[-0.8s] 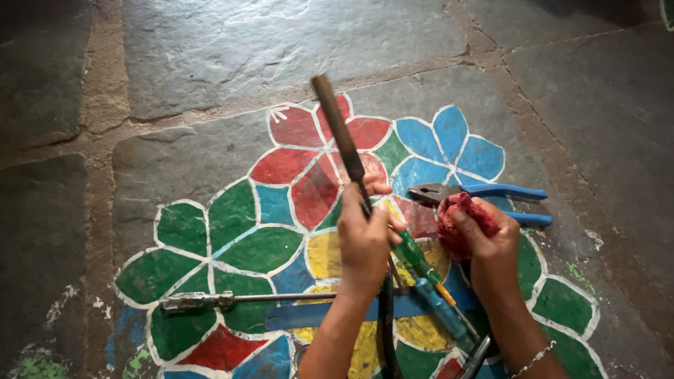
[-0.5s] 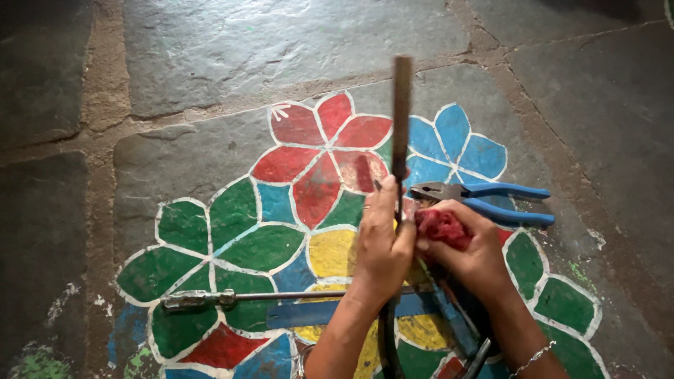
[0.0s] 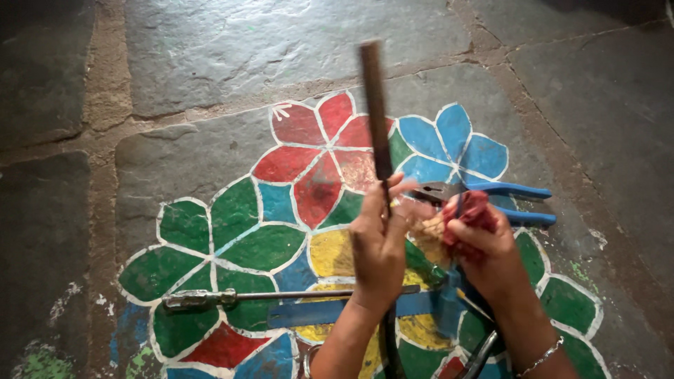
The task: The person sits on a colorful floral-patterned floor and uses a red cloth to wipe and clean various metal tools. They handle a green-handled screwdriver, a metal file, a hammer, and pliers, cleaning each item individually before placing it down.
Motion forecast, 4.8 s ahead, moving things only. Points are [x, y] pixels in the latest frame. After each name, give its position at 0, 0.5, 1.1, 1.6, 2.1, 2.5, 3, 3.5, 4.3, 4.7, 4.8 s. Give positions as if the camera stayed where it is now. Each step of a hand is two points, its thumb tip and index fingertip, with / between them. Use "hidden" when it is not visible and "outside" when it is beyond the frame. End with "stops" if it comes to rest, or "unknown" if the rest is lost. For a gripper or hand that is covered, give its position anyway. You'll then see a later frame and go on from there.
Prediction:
red cloth: [471, 219] [494, 209] [522, 216] [482, 234] [497, 219] [485, 230] [497, 217] [497, 226] [506, 216] [457, 233] [444, 238]
metal file with wooden handle: [385, 187] [436, 233] [450, 248] [437, 235] [437, 237] [424, 234] [440, 241] [437, 241] [437, 242] [367, 207] [362, 209]
blue-handled screwdriver: [456, 253] [467, 220] [480, 249] [473, 232] [467, 240] [468, 236] [452, 264] [446, 259] [448, 259] [381, 231] [378, 228]
green-handled screwdriver: [440, 280] [440, 280] [440, 280] [440, 280] [440, 280] [440, 280] [440, 280] [440, 280] [440, 280] [452, 272] [449, 272]
left hand: [404, 201]/[406, 184] [460, 256]/[436, 251] [466, 281]/[450, 273] [454, 257]/[460, 254] [452, 251]/[453, 259] [456, 260]/[445, 251] [471, 282]/[443, 272] [452, 252]/[451, 275] [455, 253]/[453, 276] [380, 197]/[392, 220] [376, 195]/[387, 217]
right hand: [455, 224]/[453, 208] [480, 208]/[475, 197] [538, 202]/[516, 201] [461, 244]/[456, 240] [483, 220]/[478, 215] [478, 235]/[470, 229] [506, 211]/[492, 207] [497, 223]/[477, 227] [521, 203]/[497, 203] [428, 240]/[437, 225] [416, 250]/[426, 228]

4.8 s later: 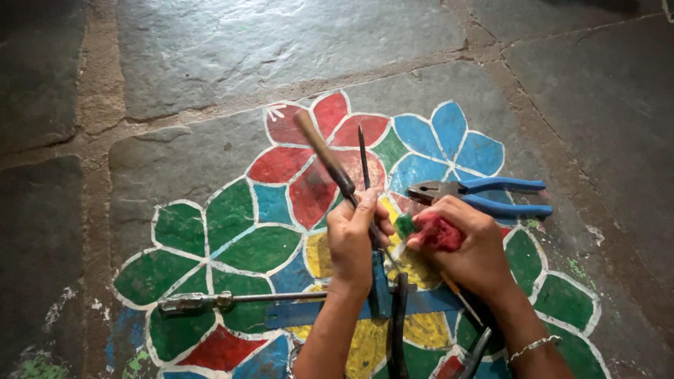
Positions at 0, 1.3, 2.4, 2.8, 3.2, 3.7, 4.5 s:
red cloth: [438, 232] [435, 238] [456, 204] [460, 209] [463, 212] [480, 224] [441, 220]
metal file with wooden handle: [356, 204] [372, 201] [377, 190] [377, 192] [367, 192] [373, 191] [373, 191]
blue-handled screwdriver: [372, 223] [382, 243] [384, 267] [387, 272] [388, 283] stops
green-handled screwdriver: [436, 265] [401, 224] [432, 273] stops
blue-handled pliers: [470, 195] [470, 195] [465, 195] [465, 207] [473, 206] [430, 212] [403, 208]
dark metal tongs: [396, 331] [396, 331] [396, 331] [396, 331] [415, 330] [425, 334] [425, 334]
left hand: [369, 191]/[382, 212] [391, 193]/[388, 199] [403, 214]/[375, 179] [400, 215]/[371, 184] [408, 212]/[382, 179] [408, 202]/[419, 190] [370, 193]/[383, 187]
right hand: [411, 245]/[420, 222] [412, 256]/[407, 247] [449, 211]/[463, 187] [449, 208]/[458, 192] [447, 206]/[464, 194] [462, 208]/[472, 205] [437, 211]/[439, 201]

